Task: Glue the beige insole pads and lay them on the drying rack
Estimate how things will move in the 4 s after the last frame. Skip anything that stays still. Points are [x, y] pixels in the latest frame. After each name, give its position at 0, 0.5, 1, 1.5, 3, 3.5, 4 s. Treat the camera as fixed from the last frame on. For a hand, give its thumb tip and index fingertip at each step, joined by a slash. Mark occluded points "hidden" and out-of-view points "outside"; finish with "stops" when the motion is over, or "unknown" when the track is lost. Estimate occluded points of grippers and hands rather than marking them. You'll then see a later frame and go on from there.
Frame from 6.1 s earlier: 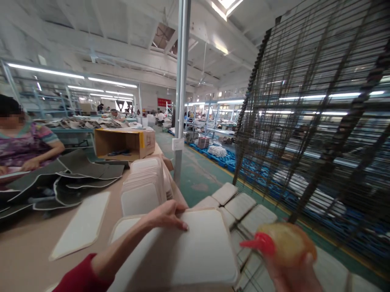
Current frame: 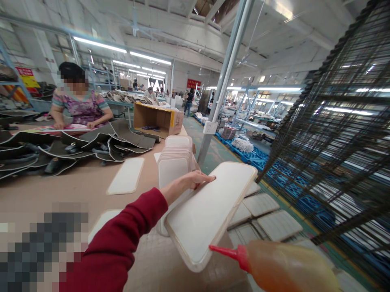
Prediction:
glue squeeze bottle with red nozzle: hidden hidden [300, 246] [311, 231] hidden hidden hidden
beige rounded insole pad: [210, 211] [212, 205] [215, 218] [220, 224] [211, 211] [215, 209] [218, 206]
left hand: [217, 179]/[212, 184] [218, 175]/[211, 178] [218, 197]/[216, 194] [223, 214]/[232, 201] [216, 192]/[225, 183] [219, 188]/[227, 178] [221, 186]/[227, 177]

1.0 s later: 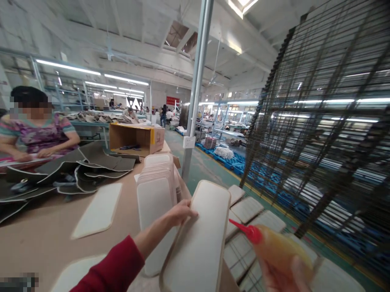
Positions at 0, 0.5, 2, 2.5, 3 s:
glue squeeze bottle with red nozzle: [279, 251] [280, 233] hidden hidden hidden
beige rounded insole pad: [200, 241] [205, 248] [194, 234] [198, 231] [201, 226]
left hand: [201, 217]/[200, 212] [206, 236]/[214, 217] [197, 212]/[206, 199] [199, 207]/[207, 194] [201, 204]/[208, 192]
right hand: [296, 252]/[283, 245] [288, 236]/[294, 231] unknown

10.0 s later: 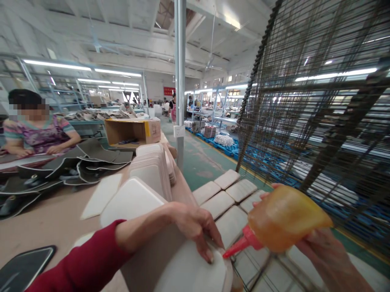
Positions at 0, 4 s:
glue squeeze bottle with red nozzle: [284, 219] [266, 218]
beige rounded insole pad: [166, 250] [169, 221]
left hand: [216, 280]/[221, 265] [183, 183]/[187, 182]
right hand: [304, 232]/[274, 191] [270, 223]/[281, 213]

